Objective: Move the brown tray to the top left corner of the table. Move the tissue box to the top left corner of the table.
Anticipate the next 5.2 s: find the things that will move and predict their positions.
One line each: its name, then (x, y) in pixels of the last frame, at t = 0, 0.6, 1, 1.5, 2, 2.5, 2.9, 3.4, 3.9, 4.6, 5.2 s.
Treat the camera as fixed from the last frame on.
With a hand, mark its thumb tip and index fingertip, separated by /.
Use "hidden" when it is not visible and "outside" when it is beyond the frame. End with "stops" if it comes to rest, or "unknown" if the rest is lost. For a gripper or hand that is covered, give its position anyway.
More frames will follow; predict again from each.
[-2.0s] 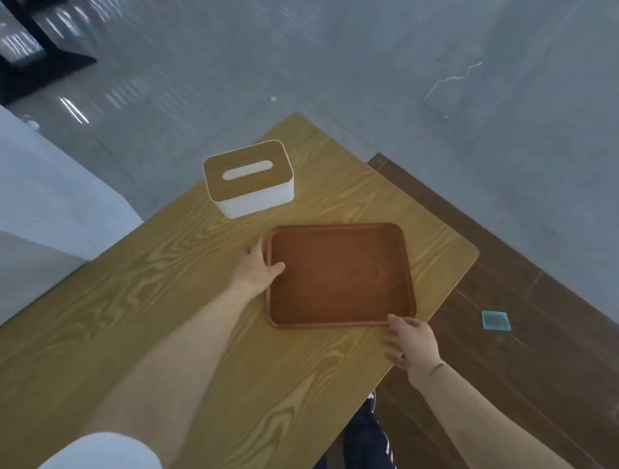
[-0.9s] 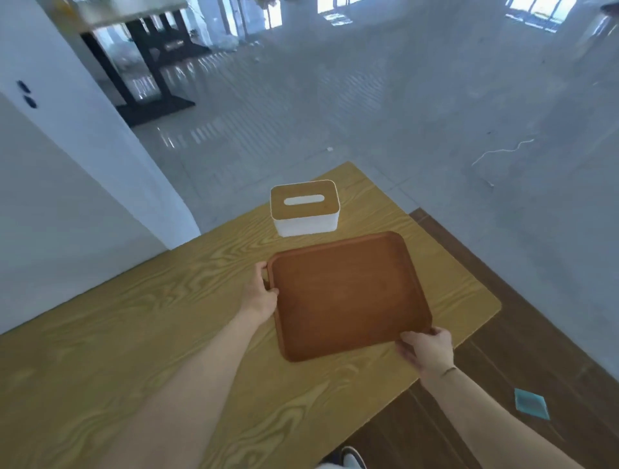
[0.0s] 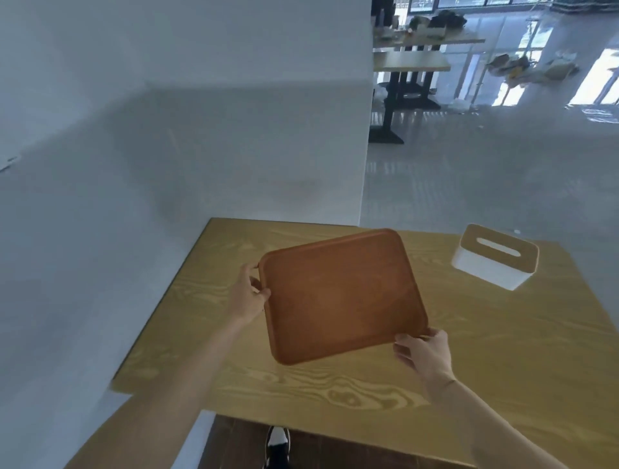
brown tray: (342, 295) (296, 274) (313, 272) (322, 267) (321, 265) (320, 262) (319, 262) (321, 257) (323, 249) stops
left hand: (268, 291)/(259, 266) (237, 263)/(234, 243) (262, 257)/(260, 240) (278, 253)/(278, 240) (278, 251)/(279, 239) (282, 272)/(271, 262) (275, 287)/(267, 268) (276, 280)/(270, 263) (280, 270)/(272, 254) (280, 276)/(273, 269) (336, 280)/(340, 270)
right hand: (397, 339)/(417, 330) (335, 313)/(350, 313) (350, 306)/(362, 310) (353, 297)/(364, 305) (350, 292)/(363, 302) (350, 294)/(373, 277) (351, 296)/(371, 276) (352, 288)/(371, 271) (353, 277)/(371, 261) (349, 283)/(369, 279) (389, 299)/(400, 291)

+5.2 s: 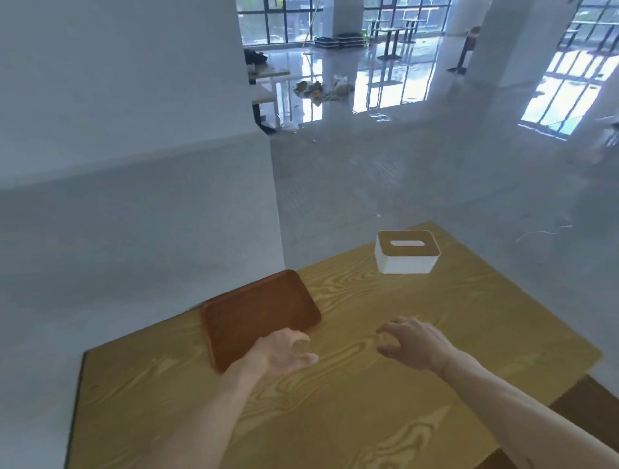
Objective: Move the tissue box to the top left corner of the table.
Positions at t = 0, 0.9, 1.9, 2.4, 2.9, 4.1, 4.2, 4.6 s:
white tissue box with wooden lid: (406, 250) (406, 250) (406, 250) (396, 257) (398, 258) (360, 380) (345, 427) outside
left hand: (318, 356)/(307, 339) (475, 356)/(458, 335) (396, 261)/(381, 247) (399, 264)/(389, 229) (403, 269)/(391, 230) (393, 428)/(331, 371) outside/(313, 419) outside
right hand: (376, 345)/(375, 330) (557, 365)/(542, 349) (446, 257)/(437, 241) (417, 264)/(410, 227) (417, 266)/(410, 227) (406, 397)/(346, 343) (398, 438)/(327, 382) outside

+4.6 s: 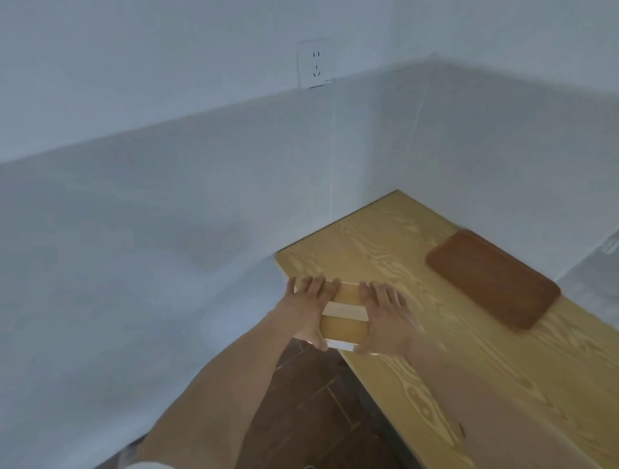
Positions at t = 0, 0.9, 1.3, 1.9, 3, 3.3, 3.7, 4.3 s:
white tissue box with wooden lid: (344, 315) (365, 250) (387, 245) (391, 230) (383, 219) (384, 217) (385, 219) (400, 198)
left hand: (326, 349)/(336, 280) (347, 266)/(366, 224) (366, 256)/(393, 221) (372, 236)/(401, 209) (364, 230)/(380, 201) (357, 231)/(368, 212) (349, 234)/(366, 214) (376, 205)/(385, 194)
right hand: (351, 347)/(361, 281) (367, 269)/(386, 229) (384, 261)/(413, 228) (383, 241)/(417, 216) (374, 231)/(403, 213) (373, 238)/(390, 230) (374, 246)/(389, 231) (393, 222)/(404, 206)

